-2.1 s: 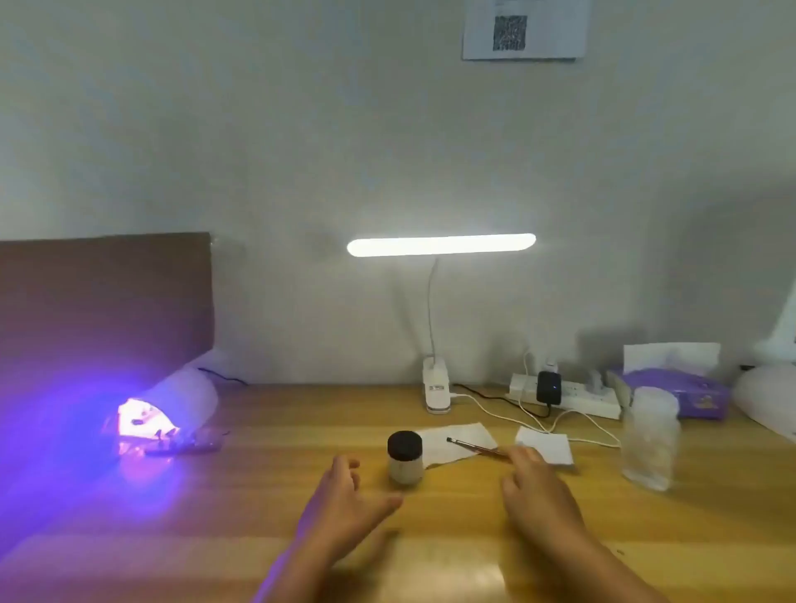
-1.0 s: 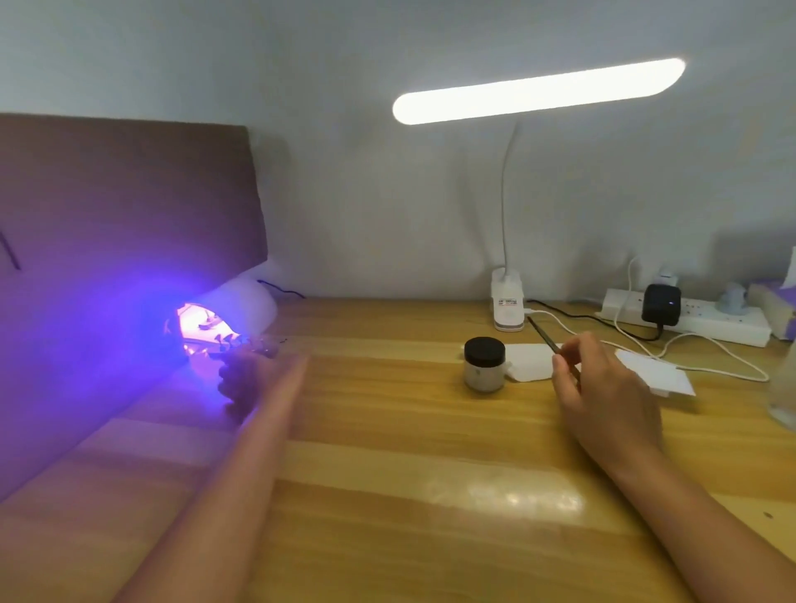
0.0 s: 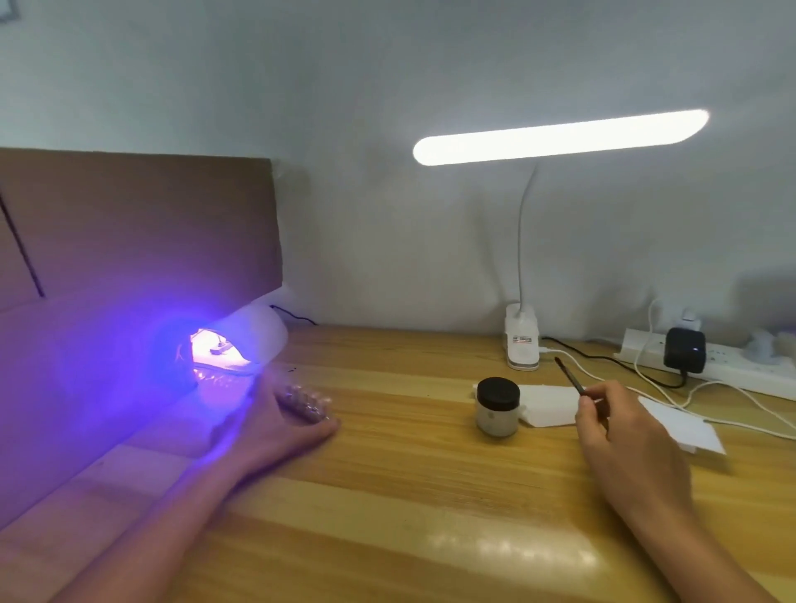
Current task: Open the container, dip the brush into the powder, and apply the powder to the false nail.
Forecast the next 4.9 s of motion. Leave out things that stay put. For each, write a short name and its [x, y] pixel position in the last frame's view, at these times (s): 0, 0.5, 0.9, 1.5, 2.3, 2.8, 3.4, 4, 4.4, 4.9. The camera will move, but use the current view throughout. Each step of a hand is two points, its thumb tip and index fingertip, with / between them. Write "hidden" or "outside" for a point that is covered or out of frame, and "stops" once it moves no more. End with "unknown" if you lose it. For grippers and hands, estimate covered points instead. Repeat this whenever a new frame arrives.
rose-gold nail brush: [582, 393] [647, 417] [639, 420] [634, 426] [665, 400] [610, 419] [620, 420] [660, 427] [701, 428] [660, 411]
small frosted powder jar: [498, 418] [498, 418] [498, 418] [498, 418] [473, 408] [538, 454] [551, 456] [576, 459] [547, 447] [536, 444]
black jar lid: [498, 393] [498, 393] [498, 393] [498, 393] [477, 383] [574, 441] [587, 442] [658, 430] [691, 463] [693, 464]
wooden false-nail display stand: [298, 408] [589, 528] [572, 463] [572, 460] [590, 458] stops
pink false nail on metal holder: hidden [596, 542] [548, 460] [536, 439] [536, 439] hidden hidden hidden hidden hidden
pink false nail on metal holder: hidden [595, 518] [563, 453] [557, 440] [557, 440] hidden hidden hidden hidden hidden
left hand: [336, 433]/[303, 396] [596, 584]/[566, 434] [536, 484]/[544, 440] [501, 437]/[501, 401] [508, 408]/[460, 372] [587, 476]/[549, 422] [593, 483]/[565, 423] [608, 490]/[577, 435] [588, 479]/[537, 415] [573, 474]/[522, 413]
right hand: [580, 400]/[582, 400] [623, 425]/[619, 428] [621, 425]/[611, 410] [606, 463]/[632, 389] [625, 431]/[648, 388] [558, 458]/[580, 435] [579, 447]/[588, 439] [635, 436]/[628, 423] [652, 455]/[706, 439] [639, 432]/[645, 414]

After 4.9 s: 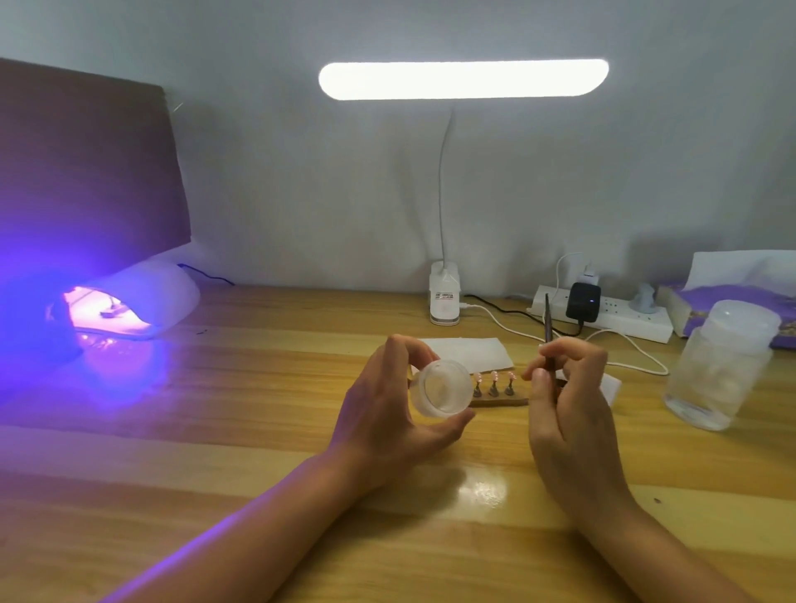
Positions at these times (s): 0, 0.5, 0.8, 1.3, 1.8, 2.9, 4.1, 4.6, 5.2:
rose-gold nail brush: [550, 351] [568, 400] [529, 409] [513, 403] [523, 395] [544, 405] [548, 392] [538, 385] [569, 405]
small frosted powder jar: [442, 389] [445, 397] [449, 407] [450, 413] [454, 413] [453, 408] [366, 364] stops
pink false nail on metal holder: hidden hidden hidden hidden hidden hidden hidden [444, 386] [456, 408]
left hand: [472, 413]/[430, 360] [479, 422]/[433, 367] [484, 430]/[438, 376] [484, 435]/[443, 382] [488, 437]/[444, 381] [489, 433]/[443, 378] [449, 395]/[436, 376] [452, 391]/[441, 387] [462, 411]/[454, 410]
right hand: [532, 371]/[536, 354] [523, 371]/[491, 366] [479, 399]/[490, 396] [471, 402]/[479, 396] [481, 390]/[489, 388] [496, 388]/[496, 380] [519, 373]/[496, 365] [513, 365]/[486, 359] [495, 374]/[500, 391]

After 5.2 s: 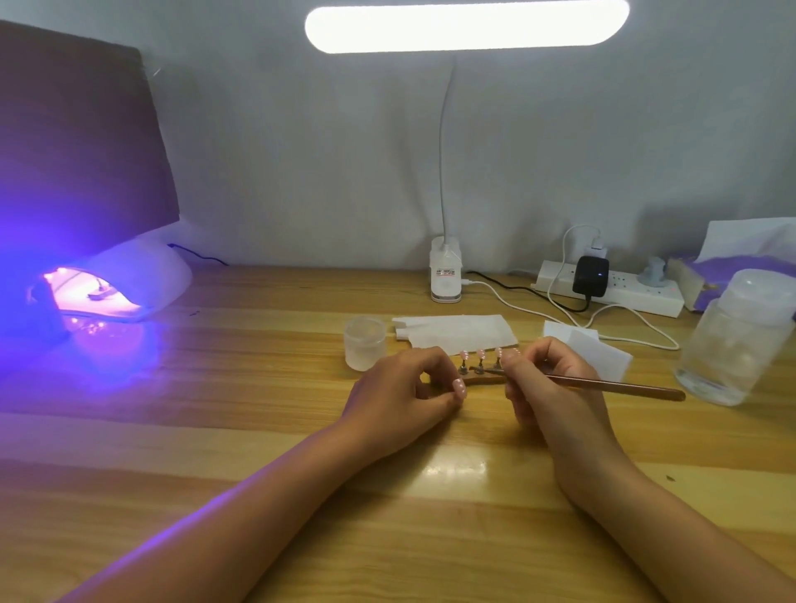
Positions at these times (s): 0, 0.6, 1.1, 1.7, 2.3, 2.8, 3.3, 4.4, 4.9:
rose-gold nail brush: [578, 382] [555, 389] [571, 385] [560, 388] [559, 380] [567, 380] [572, 379] [561, 388] [577, 382]
right hand: [500, 351]/[506, 369] [482, 367]/[494, 382] [488, 368]/[500, 381] [483, 380]/[496, 391] [491, 347]/[500, 379] [504, 344]/[510, 377] [503, 348]/[512, 358] [487, 367]/[499, 380] [503, 339]/[493, 358]

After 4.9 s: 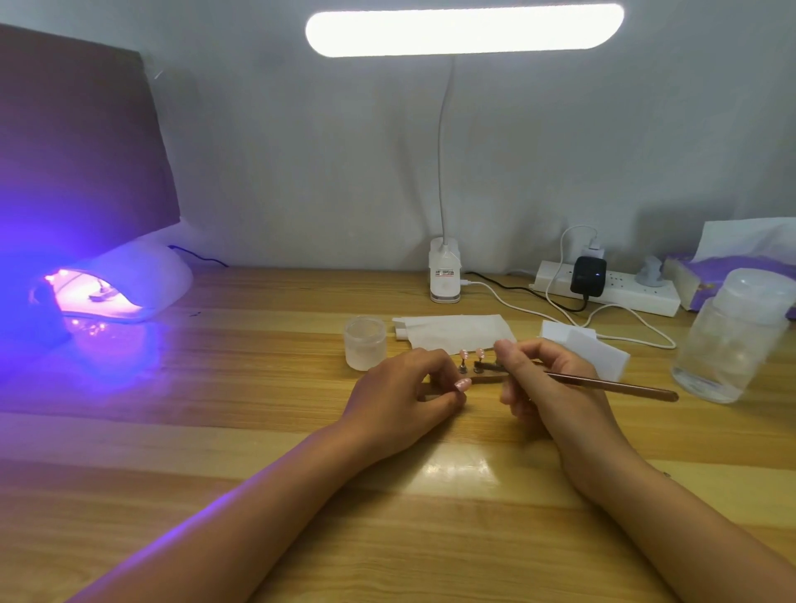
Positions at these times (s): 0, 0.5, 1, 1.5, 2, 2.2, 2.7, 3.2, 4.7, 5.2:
rose-gold nail brush: [575, 380] [551, 361] [559, 359] [549, 361] [551, 360] [550, 361] [566, 363] [554, 374] [557, 375] [560, 375]
right hand: [502, 339]/[492, 357] [490, 354]/[495, 366] [500, 351]/[508, 361] [493, 353]/[501, 366] [493, 349]/[498, 367] [492, 351]/[498, 367] [501, 352]/[508, 358] [486, 373]/[494, 377] [485, 373]/[495, 379] [491, 355]/[498, 367]

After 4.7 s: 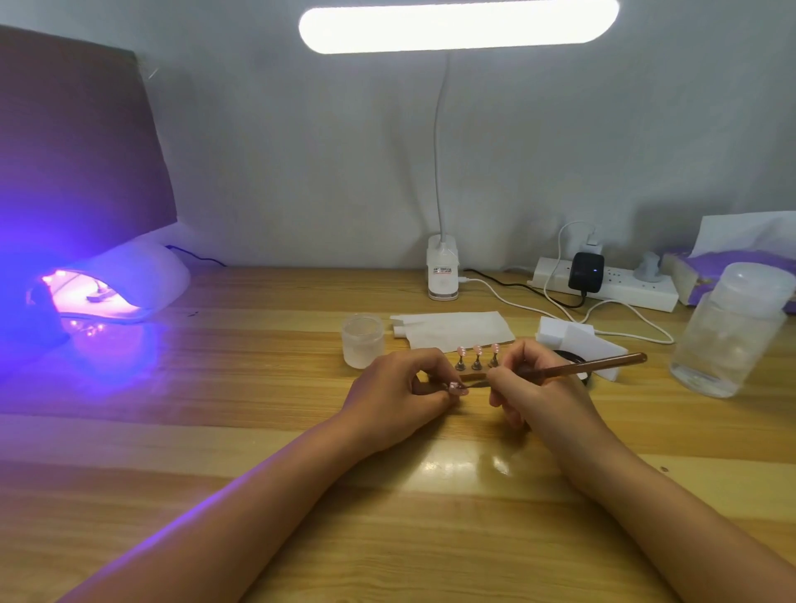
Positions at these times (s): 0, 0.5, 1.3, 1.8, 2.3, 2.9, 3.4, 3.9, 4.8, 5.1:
rose-gold nail brush: [555, 370] [558, 371] [569, 373] [557, 375] [566, 377] [552, 384] [571, 376] [570, 369] [573, 372] [577, 367]
pink false nail on metal holder: [456, 388] [460, 374] [459, 373] [460, 375] [457, 375] [454, 376] [454, 370] [446, 364] [445, 355] [444, 352]
left hand: [461, 394]/[461, 390] [459, 385]/[466, 380] [456, 381]/[466, 375] [456, 382]/[461, 377] [457, 380]/[462, 376] [452, 384]/[459, 377] [455, 379]/[464, 374] [448, 366]/[454, 366] [450, 365]/[452, 358] [454, 366]/[455, 350]
right hand: [483, 369]/[492, 375] [488, 352]/[496, 363] [494, 363]/[502, 370] [485, 358]/[494, 366] [490, 367]/[499, 371] [478, 377]/[486, 374] [494, 363]/[501, 370] [507, 343]/[506, 353] [516, 335]/[508, 336] [517, 337]/[511, 339]

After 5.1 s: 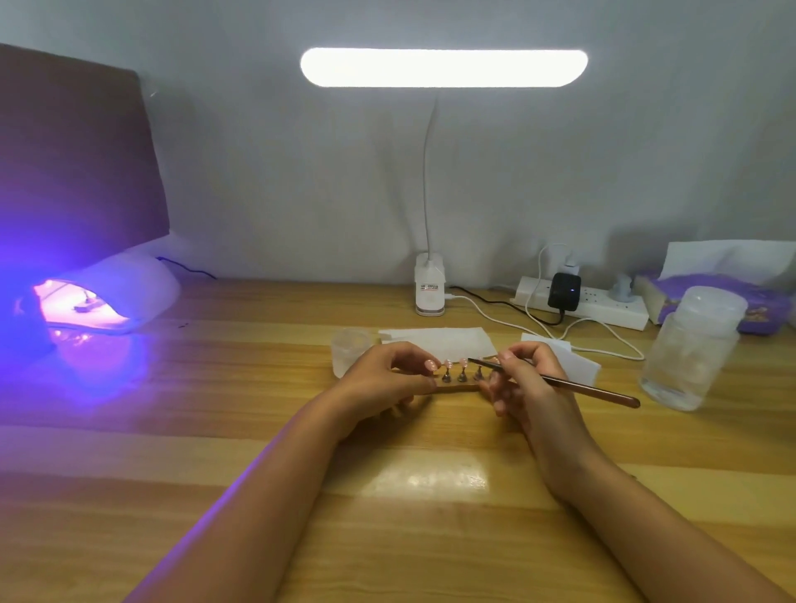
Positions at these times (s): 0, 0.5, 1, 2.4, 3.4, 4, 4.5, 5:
pink false nail on metal holder: [430, 366] [430, 367] hidden [427, 350] stops
pink false nail on metal holder: hidden [447, 366] [443, 368] [464, 383] stops
left hand: [439, 379]/[441, 364] [453, 372]/[452, 360] [450, 373]/[451, 366] [465, 384]/[472, 383] [469, 395]/[468, 390] [463, 390]/[465, 384] stops
right hand: [499, 352]/[493, 353] [502, 352]/[497, 358] [503, 350]/[490, 359] [496, 351]/[495, 360] [483, 377]/[488, 386] [488, 354]/[491, 361] [483, 365]/[491, 372] [482, 375]/[491, 375]

